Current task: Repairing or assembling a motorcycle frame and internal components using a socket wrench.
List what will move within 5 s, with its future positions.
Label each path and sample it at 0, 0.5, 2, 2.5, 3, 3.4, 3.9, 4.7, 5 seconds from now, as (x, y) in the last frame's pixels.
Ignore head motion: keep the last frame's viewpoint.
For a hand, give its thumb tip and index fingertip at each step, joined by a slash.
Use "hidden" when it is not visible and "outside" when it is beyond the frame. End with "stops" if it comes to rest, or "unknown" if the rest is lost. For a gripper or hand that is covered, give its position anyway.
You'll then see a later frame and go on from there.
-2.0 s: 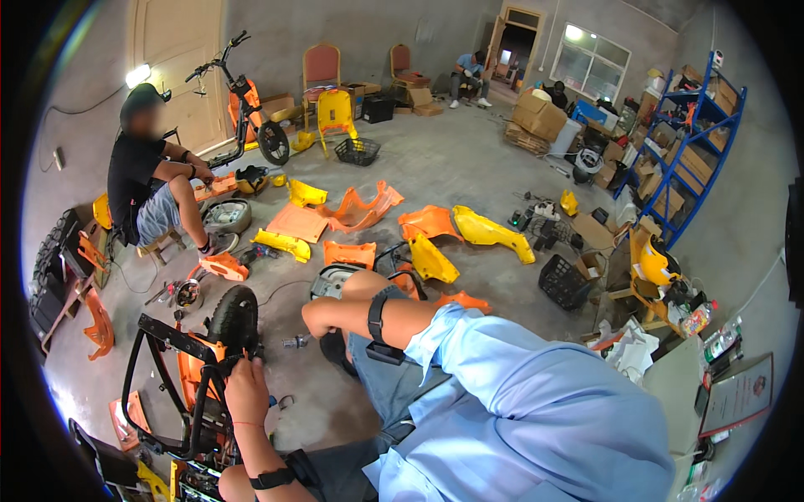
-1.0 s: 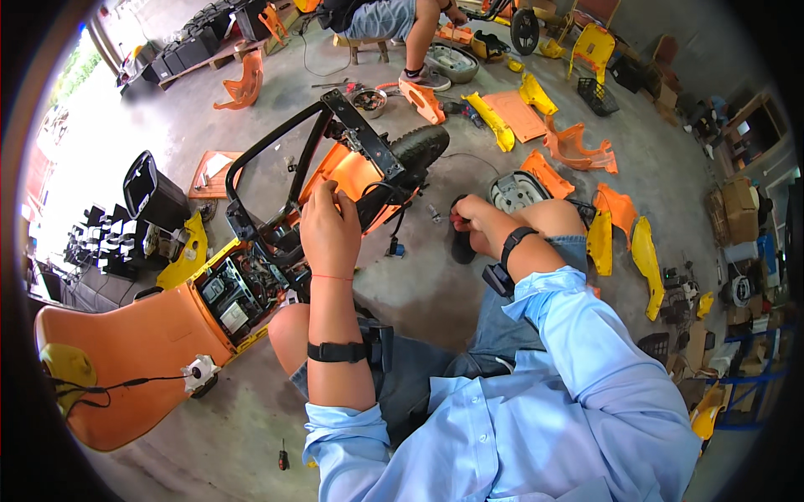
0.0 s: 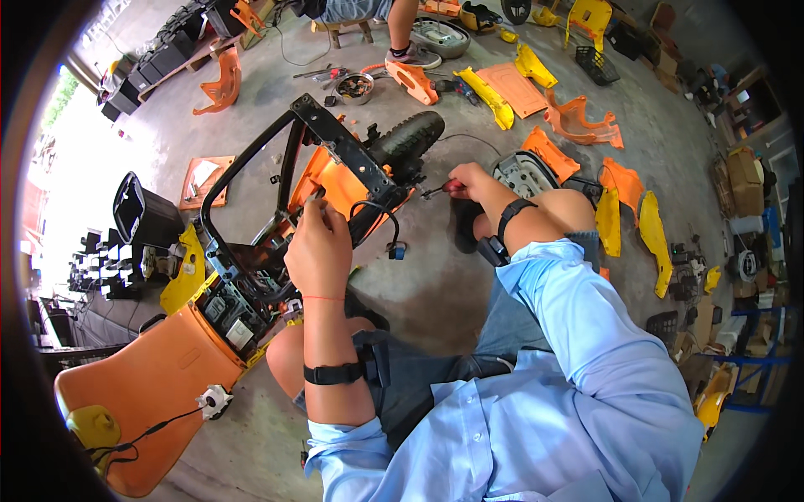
red-handled socket wrench: (443, 188) (442, 185) (430, 237) (416, 251) (447, 282) hidden hidden hidden hidden
left hand: (329, 209)/(323, 208) (326, 214)/(324, 214) (330, 210)/(326, 236) (325, 204)/(314, 218) (330, 195)/(321, 209) (329, 194)/(321, 206) (323, 192)/(318, 209) (325, 203)/(292, 171) (350, 233)/(304, 175)
right hand: (449, 174)/(447, 177) (448, 168)/(446, 172) (435, 235)/(433, 237) (432, 263)/(439, 264) (451, 275)/(453, 280) (451, 298)/(448, 295) (452, 295)/(447, 289) (454, 285)/(451, 278) (457, 284)/(452, 280)

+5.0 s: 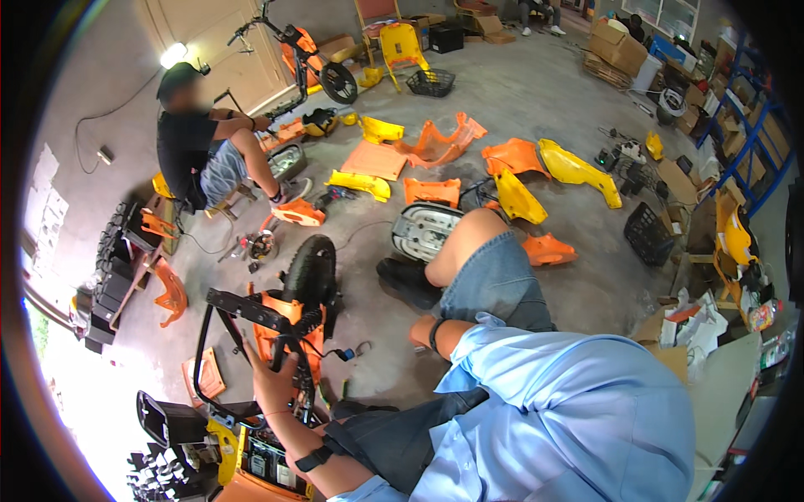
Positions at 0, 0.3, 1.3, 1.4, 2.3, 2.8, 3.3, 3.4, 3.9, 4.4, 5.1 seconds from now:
red-handled socket wrench: hidden hidden (402, 331) (382, 317) (356, 289) (353, 289) (355, 289) (356, 287) (359, 287) (359, 287) (428, 359)
stripped orange scooter with black frame: (264, 389) (264, 389) (264, 389) (264, 389) (264, 389) (264, 389) (264, 389) (214, 372) (212, 374) (221, 381) (242, 431)
left hand: (293, 358)/(242, 336) (295, 360)/(257, 341) (299, 352)/(280, 347) (299, 352)/(281, 347) (298, 353)/(281, 349) (296, 357)/(283, 355) (295, 358)/(291, 367) (296, 359)/(292, 368) (305, 365)/(296, 374) (299, 364)/(292, 372) (298, 349)/(293, 356)
right hand: (425, 344)/(421, 343) (431, 348)/(428, 346) (413, 318)/(411, 316) (400, 307)/(399, 305) (363, 279)/(366, 275) (360, 273)/(358, 272) (362, 273)/(365, 270) (363, 271)/(367, 269) (364, 269)/(370, 267) (363, 266)/(368, 265) (441, 352)/(439, 348)

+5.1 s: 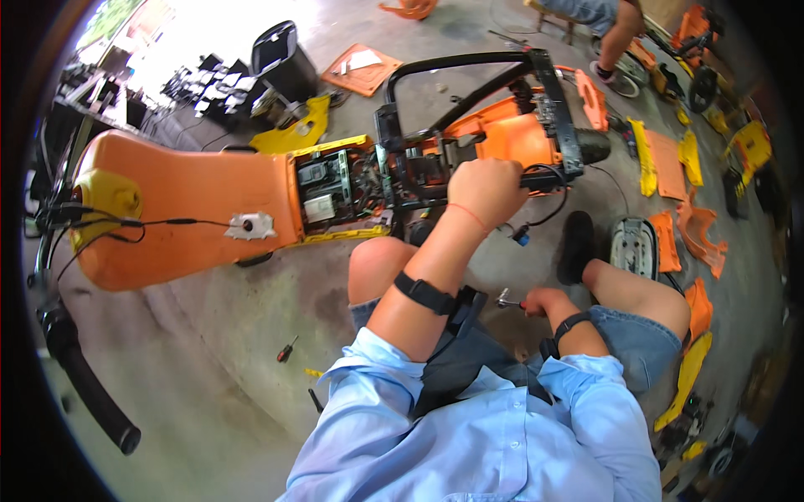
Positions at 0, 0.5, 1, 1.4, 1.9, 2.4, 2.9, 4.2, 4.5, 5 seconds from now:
stripped orange scooter with black frame: (396, 182) (388, 174) (391, 175) (421, 171) (435, 179) stops
left hand: (523, 191)/(505, 185) (520, 192)/(505, 186) (511, 188)/(498, 180) (502, 181)/(485, 174) (494, 178)/(481, 166) (483, 177)/(493, 143) (502, 192)/(507, 126) (540, 193)/(524, 158) (539, 195)/(525, 157) (515, 187)/(524, 160)
right hand: (530, 315)/(531, 309) (518, 302)/(519, 298) (505, 298)/(509, 291) (498, 301)/(496, 297) (492, 295)/(489, 291) (495, 290)/(493, 284) (509, 296)/(507, 291) (513, 300)/(512, 292) stops

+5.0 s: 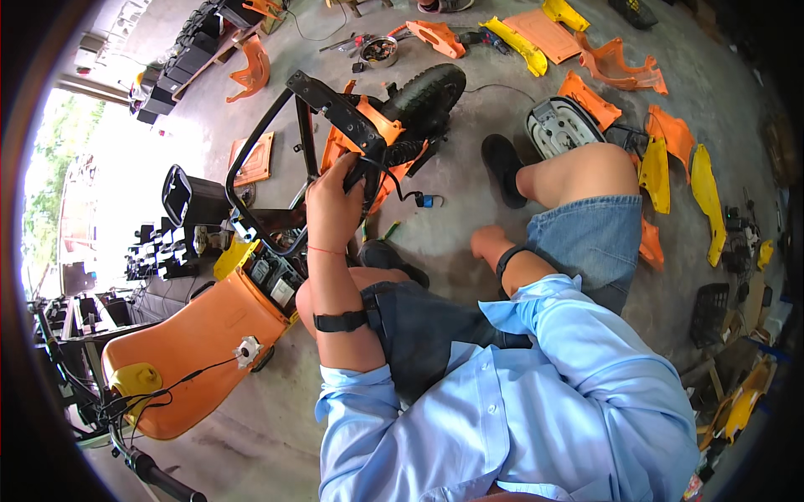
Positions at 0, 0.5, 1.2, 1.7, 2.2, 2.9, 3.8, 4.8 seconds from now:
left hand: (362, 185)/(355, 159) (360, 181)/(351, 159) (361, 186)/(358, 167) (350, 181)/(351, 158) (346, 172)/(348, 157) (374, 172)/(353, 166) (382, 168)/(357, 164) (345, 163)/(341, 168)

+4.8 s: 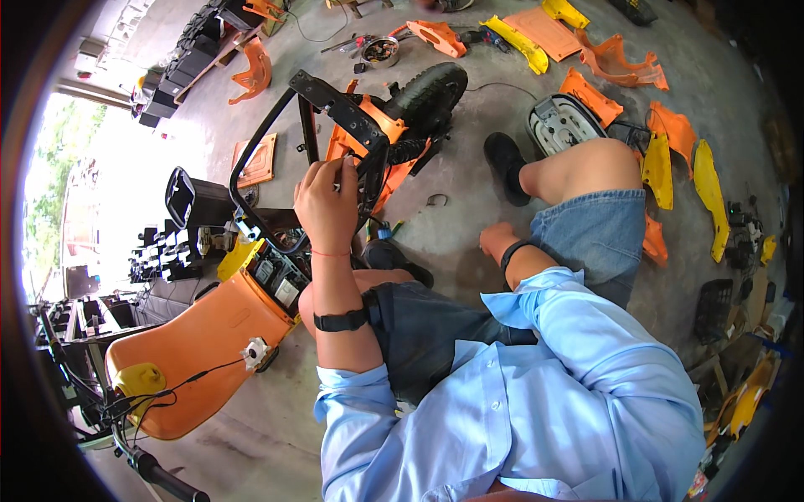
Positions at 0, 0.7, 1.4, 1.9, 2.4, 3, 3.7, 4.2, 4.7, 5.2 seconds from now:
red-handled socket wrench: hidden (480, 231) (485, 151) (474, 146) (464, 143) (469, 140) (470, 138) (463, 144) (465, 140) (474, 186)
left hand: (348, 161)/(345, 166) (347, 173)/(341, 159) (379, 180)/(363, 162) (384, 174)/(374, 153) (380, 174)/(372, 151) (378, 173)/(370, 151) (377, 178)/(368, 161) (369, 183)/(354, 152) (233, 200)/(209, 169) unknown
right hand: (490, 252)/(490, 244) (490, 235)/(489, 231) (507, 143)/(508, 140) (492, 140)/(496, 140) (481, 140)/(483, 140) (487, 130)/(490, 131) (485, 136)/(488, 131) (475, 134)/(476, 136) (478, 133)/(479, 134) (488, 173)/(487, 171)

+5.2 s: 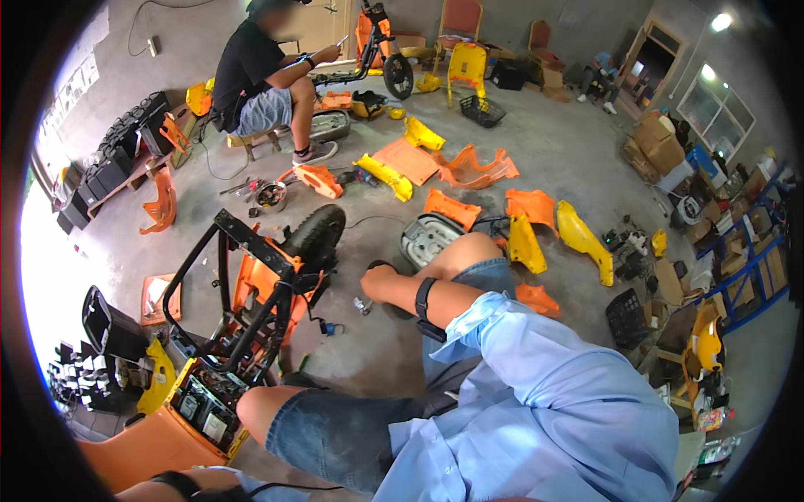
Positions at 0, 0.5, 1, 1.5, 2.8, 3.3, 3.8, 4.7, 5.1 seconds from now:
red-handled socket wrench: (366, 306) (388, 302) (399, 307) (388, 309) hidden (398, 346) stops
right hand: (375, 292)/(373, 291) (408, 302)/(410, 299) (420, 301)/(420, 300) (409, 309)/(406, 307) (395, 320)/(388, 315) (401, 331)/(392, 325) (400, 332)/(391, 327) (414, 331)/(408, 326) (408, 334)/(403, 330)

